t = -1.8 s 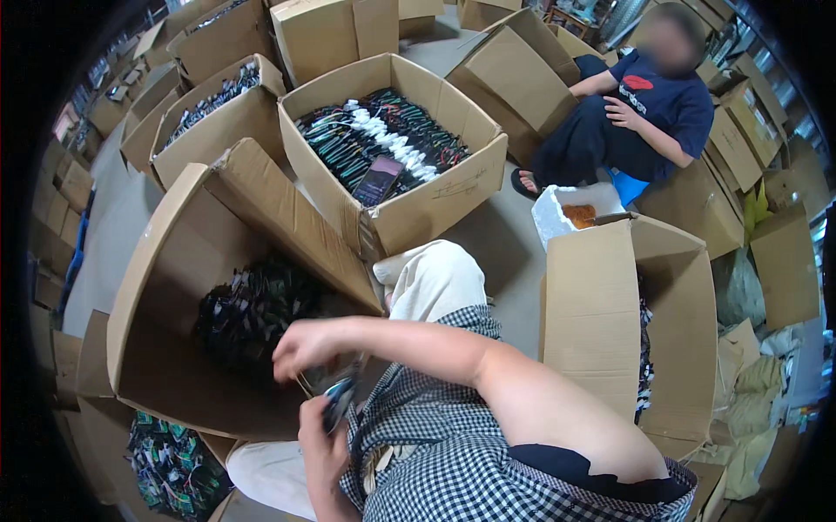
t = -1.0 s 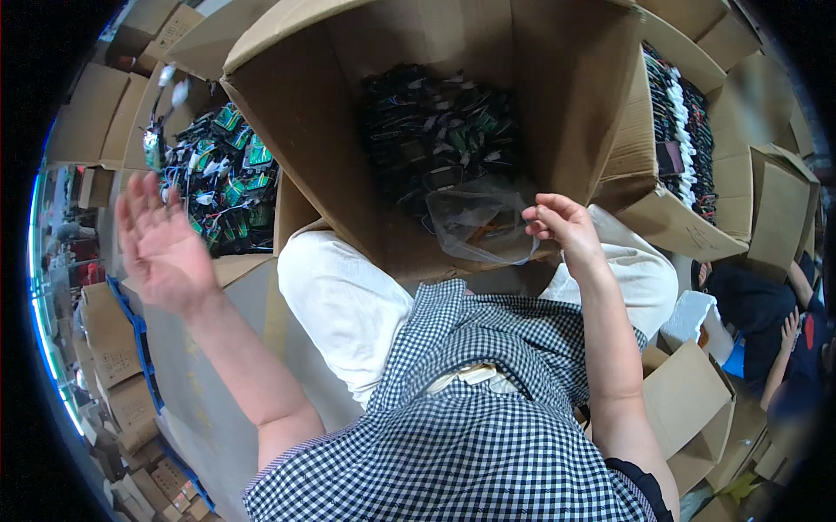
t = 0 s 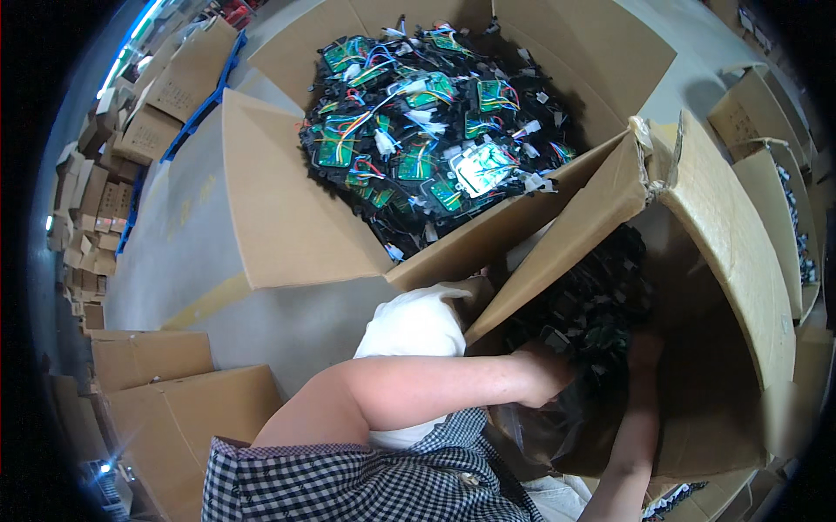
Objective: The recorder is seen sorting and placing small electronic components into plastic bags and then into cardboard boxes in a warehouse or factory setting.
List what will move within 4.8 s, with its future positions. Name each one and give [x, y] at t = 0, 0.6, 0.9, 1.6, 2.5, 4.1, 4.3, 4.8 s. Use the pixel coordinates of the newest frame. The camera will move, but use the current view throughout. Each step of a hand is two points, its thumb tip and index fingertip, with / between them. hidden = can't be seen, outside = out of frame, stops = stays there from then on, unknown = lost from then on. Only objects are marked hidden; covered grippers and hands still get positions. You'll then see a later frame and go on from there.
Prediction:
display module with green circuit board: hidden [563, 448] [538, 492] [564, 413] [587, 421] [534, 437] [538, 433] [531, 443]
black wired display module: hidden hidden [557, 436] [567, 396] [589, 409] hidden hidden hidden
thin rubber band: hidden hidden hidden hidden [584, 430] [561, 480] [557, 456] hidden
left hand: [551, 393]/[560, 373] [529, 457]/[600, 426] [532, 469]/[589, 419] [554, 445]/[568, 400] [578, 432]/[581, 415] [524, 443]/[542, 439] [525, 441]/[542, 433] [517, 464]/[524, 455]
right hand: [641, 337]/[642, 333] [586, 449]/[586, 436] [572, 491]/[566, 485] [594, 414]/[615, 396] [584, 438]/[589, 434] [575, 485]/[583, 481] [565, 462]/[567, 459] [539, 444]/[541, 437]

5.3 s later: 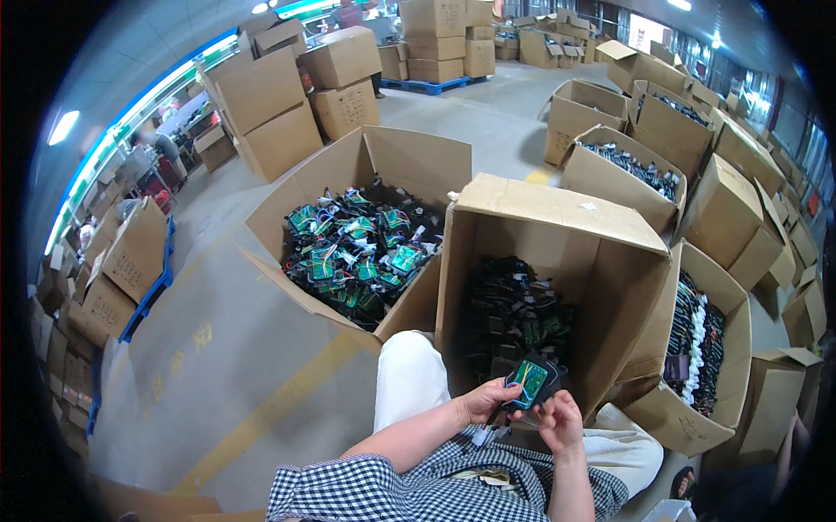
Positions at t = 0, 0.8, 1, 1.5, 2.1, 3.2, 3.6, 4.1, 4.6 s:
display module with green circuit board: [530, 384] [543, 406] [513, 381] [439, 277] hidden hidden hidden hidden hidden
display module with green circuit board: hidden hidden hidden hidden hidden hidden [534, 306] [522, 352] [523, 380]
black wired display module: hidden hidden hidden hidden hidden hidden hidden [502, 356] [499, 382]
left hand: [515, 385]/[528, 387] [529, 422]/[543, 401] [508, 394]/[518, 389] [432, 304]/[429, 295] [500, 298]/[502, 293] [497, 285]/[500, 282] [500, 282]/[507, 284] [506, 356]/[515, 353] [512, 387]/[510, 376]
right hand: [552, 404]/[555, 399] [583, 375]/[567, 368] [553, 412]/[566, 365] [623, 379]/[622, 370] [553, 377]/[557, 371] [499, 350]/[496, 337] [531, 312]/[529, 311] [526, 364]/[533, 354] [532, 383]/[544, 373]

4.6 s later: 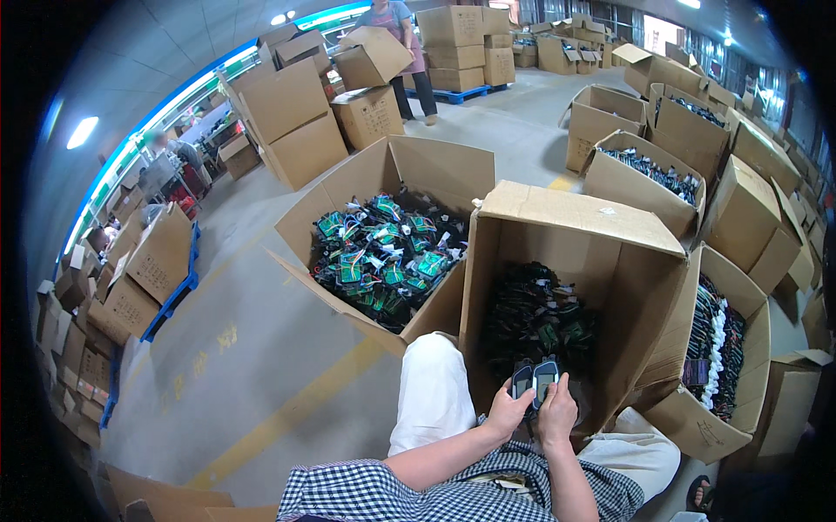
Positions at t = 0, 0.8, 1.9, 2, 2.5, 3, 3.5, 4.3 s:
display module with green circuit board: [545, 382] [544, 382] [536, 396] [533, 394] [536, 382] [569, 401] [552, 369] [554, 389]
thin rubber band: hidden hidden [567, 394] [578, 389] [584, 402] hidden hidden [587, 399]
left hand: [533, 389]/[531, 378] [531, 386]/[528, 375] [540, 388]/[553, 384] [538, 385]/[550, 380] [539, 378]/[548, 371] [574, 415]/[576, 402] [551, 379]/[555, 370] [548, 422]/[561, 402]
right hand: [553, 385]/[565, 375] [551, 395]/[546, 399] [579, 391]/[581, 385] [596, 389]/[597, 381] [590, 396]/[602, 366] [583, 388]/[606, 357] [600, 384]/[614, 358] [560, 413]/[585, 361]

